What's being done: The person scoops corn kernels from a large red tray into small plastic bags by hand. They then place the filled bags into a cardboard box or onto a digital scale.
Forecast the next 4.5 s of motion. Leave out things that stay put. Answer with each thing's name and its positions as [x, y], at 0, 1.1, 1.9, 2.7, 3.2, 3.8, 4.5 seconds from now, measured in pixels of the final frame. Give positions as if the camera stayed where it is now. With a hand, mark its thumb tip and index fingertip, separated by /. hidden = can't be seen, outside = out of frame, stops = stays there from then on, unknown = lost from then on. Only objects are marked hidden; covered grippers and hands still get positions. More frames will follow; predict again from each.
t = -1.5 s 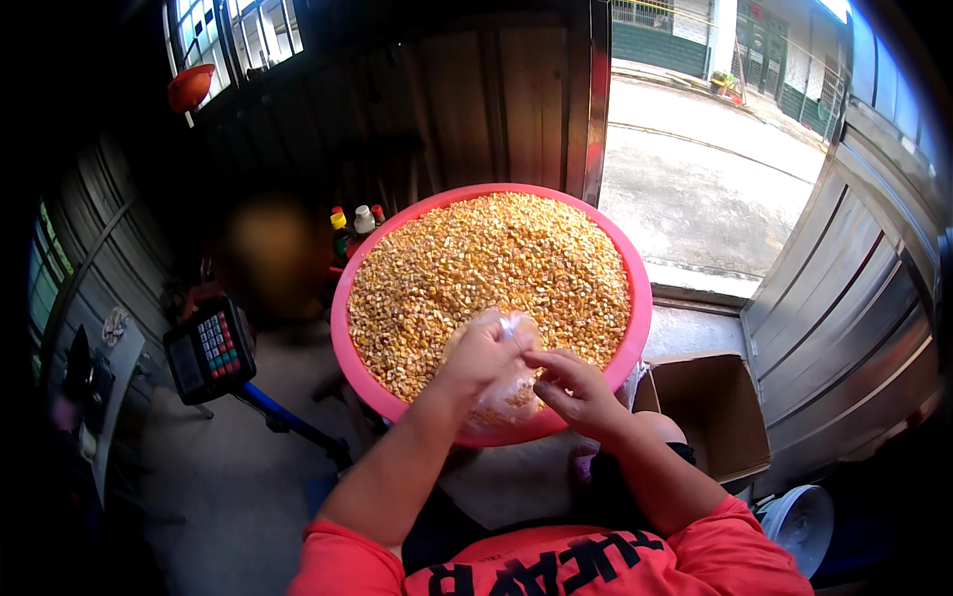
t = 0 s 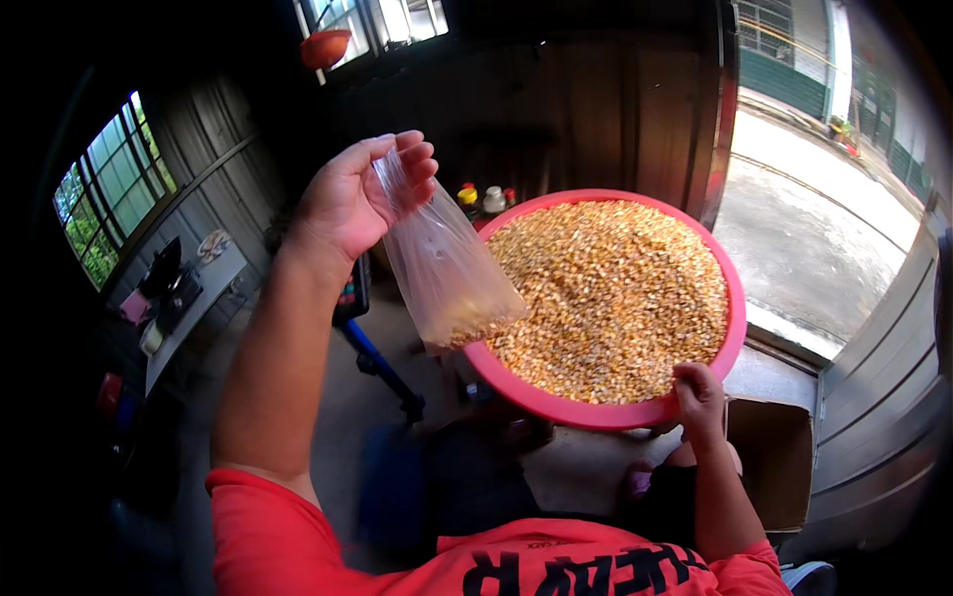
clear plastic bag with corn kernels: [451, 268] [387, 470] [394, 480] [394, 479] [390, 478] [343, 416] [521, 298]
left hand: [388, 138]/[417, 136] [352, 443]/[357, 445] [360, 504]/[361, 507] [353, 462]/[361, 475] [357, 455]/[357, 458] [273, 379]/[284, 375] [455, 165]/[479, 157]
right hand: [681, 378]/[677, 372] [705, 372]/[698, 364] [701, 368]/[694, 361] [703, 369]/[696, 362] [689, 377]/[682, 373] [679, 377]/[674, 373] [670, 379]/[667, 373]

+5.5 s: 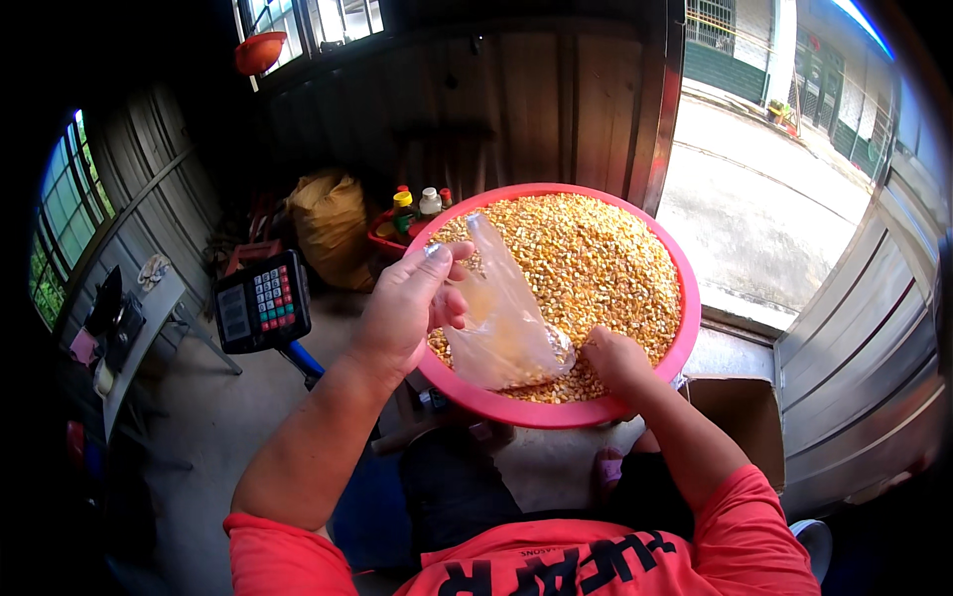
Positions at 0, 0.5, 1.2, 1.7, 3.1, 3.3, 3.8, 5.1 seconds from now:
clear plastic bag with corn kernels: [499, 320] [499, 328] [537, 366] [539, 363] [512, 331] [516, 333] [532, 334] [539, 351]
left hand: [440, 250]/[466, 251] [462, 250]/[495, 260] [503, 267]/[536, 274] [498, 267]/[536, 273] [488, 261]/[498, 256] [492, 278]/[494, 267] [507, 329]/[510, 293] [509, 367]/[523, 320]
right hand: [588, 346]/[599, 347] [504, 327]/[514, 320] [517, 340]/[508, 336] [506, 330]/[510, 321] [530, 349]/[537, 344] [542, 316]/[542, 323] [578, 295]/[580, 304] [576, 341]/[568, 336]

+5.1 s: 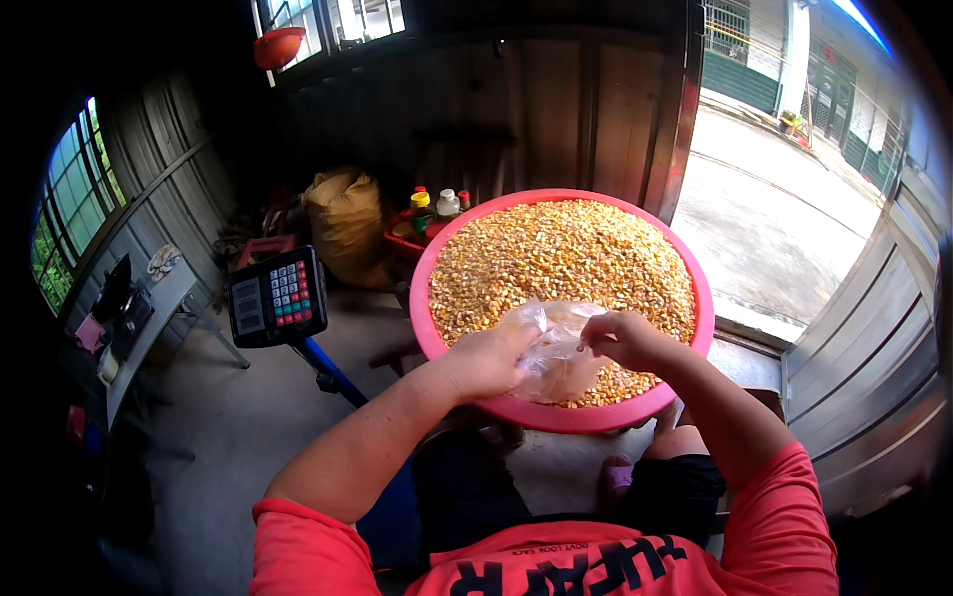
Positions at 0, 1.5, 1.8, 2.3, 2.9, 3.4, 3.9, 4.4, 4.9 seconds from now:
clear plastic bag with corn kernels: [557, 355] [570, 354] [578, 354] [571, 348] [561, 373] [560, 329] [571, 310] [597, 334] [592, 353]
left hand: [530, 370]/[545, 323] [496, 286]/[522, 283] [509, 323]/[528, 310] [526, 315]/[534, 290] [531, 313]/[534, 281] [500, 273]/[510, 263] [523, 240]/[517, 192] [599, 289]/[579, 240] [613, 285]/[621, 306]
right hand: [596, 346]/[588, 341] [624, 349]/[620, 338] [607, 359]/[610, 358] [622, 281]/[621, 286] [585, 352]/[580, 334] [639, 242]/[630, 239] [651, 206]/[643, 199] [645, 235]/[635, 227] [622, 283]/[597, 260]

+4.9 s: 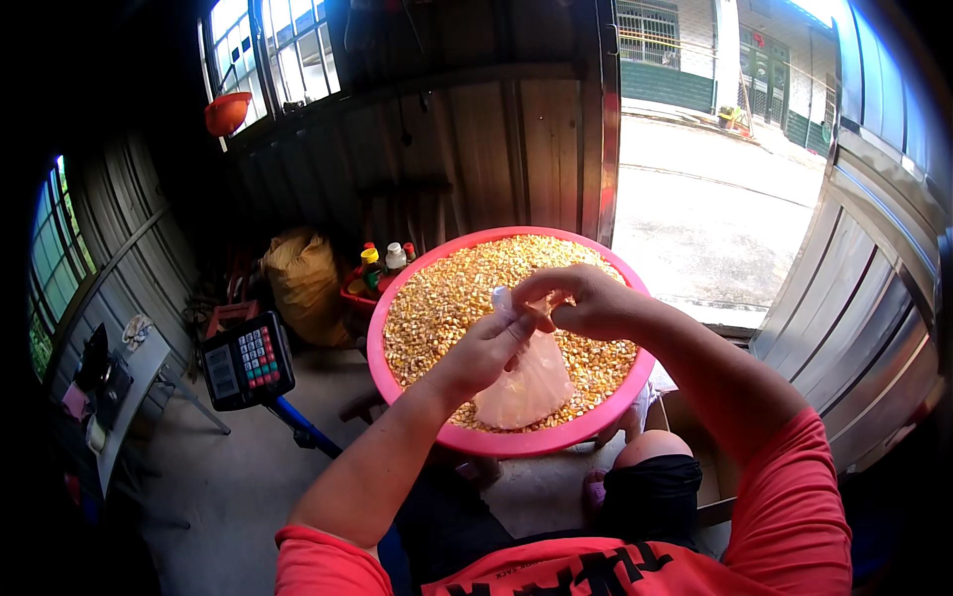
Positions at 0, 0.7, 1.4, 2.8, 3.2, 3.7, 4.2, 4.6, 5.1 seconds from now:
clear plastic bag with corn kernels: [524, 380] [517, 399] [520, 397] [543, 346] [697, 322] [732, 410] [663, 447] [664, 439] [664, 439]
left hand: [532, 315]/[548, 333] [524, 338]/[528, 326] [504, 348]/[514, 355] [457, 350]/[461, 335] [461, 368]/[469, 357] [512, 381]/[519, 374] [492, 390]/[494, 383] [479, 392]/[482, 387] [474, 397]/[476, 392]
right hand: [542, 312]/[515, 296] [517, 360]/[503, 359] [509, 342]/[504, 338] [561, 280]/[559, 274] [726, 247]/[723, 243] [737, 392]/[737, 391] [669, 450]/[667, 448] [649, 473]/[645, 466] [652, 486]/[643, 481]

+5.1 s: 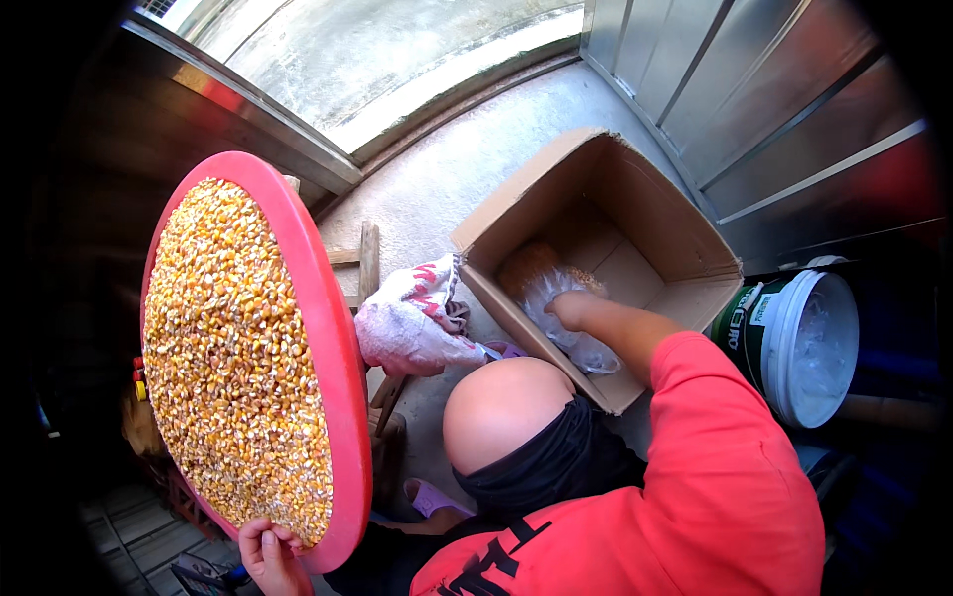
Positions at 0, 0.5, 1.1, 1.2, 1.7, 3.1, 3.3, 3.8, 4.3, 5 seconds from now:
empty crumpled clear plastic bag: hidden hidden hidden hidden hidden [856, 308] [808, 342] [346, 574] [340, 557] [294, 584]
left hand: [262, 530]/[259, 519] [277, 539]/[272, 527] [300, 521]/[299, 515] [300, 520]/[301, 514] [310, 505]/[309, 494] [283, 494]/[280, 486] [324, 534]/[311, 525] outside outside outside
right hand: [564, 316]/[549, 311] [605, 300]/[594, 293] [786, 327]/[786, 325] [793, 319]/[791, 317] [778, 341]/[772, 338] [902, 316]/[897, 313] [893, 332]/[886, 342] [426, 537]/[392, 526] [344, 448]/[316, 426] outside/[242, 507]

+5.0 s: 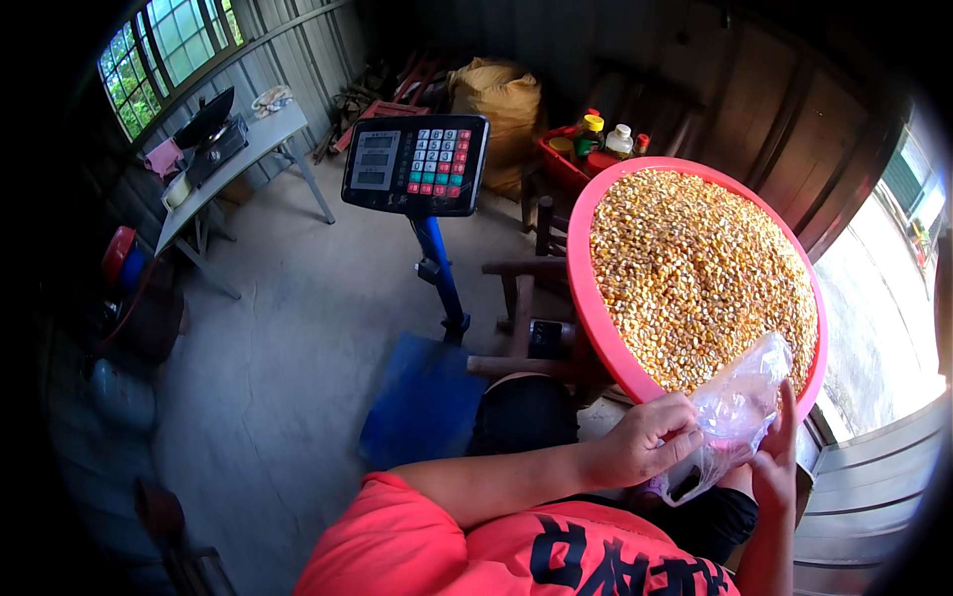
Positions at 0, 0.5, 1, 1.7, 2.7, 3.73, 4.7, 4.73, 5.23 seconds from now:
empty crumpled clear plastic bag: [730, 413] [679, 382] [724, 384] [806, 443] [804, 464] [808, 471] [807, 475] [807, 474] [813, 459]
blue digital platform scale: [435, 261] [435, 261] [435, 261] [431, 268] [432, 224] [443, 222] stops
left hand: [695, 440]/[688, 438] [627, 428]/[629, 418] [432, 289]/[416, 274] [448, 229]/[439, 219] [424, 177]/[412, 175] [440, 173]/[430, 171] [446, 168]/[434, 168] [446, 168]/[435, 168] [446, 193]/[415, 184]
right hand: [756, 453]/[783, 380] [710, 412]/[712, 383] [762, 386]/[765, 364] [779, 425]/[789, 403] [778, 460]/[794, 435] [781, 470]/[800, 443] [780, 476]/[801, 445] [780, 476]/[801, 446] [787, 467]/[805, 434]

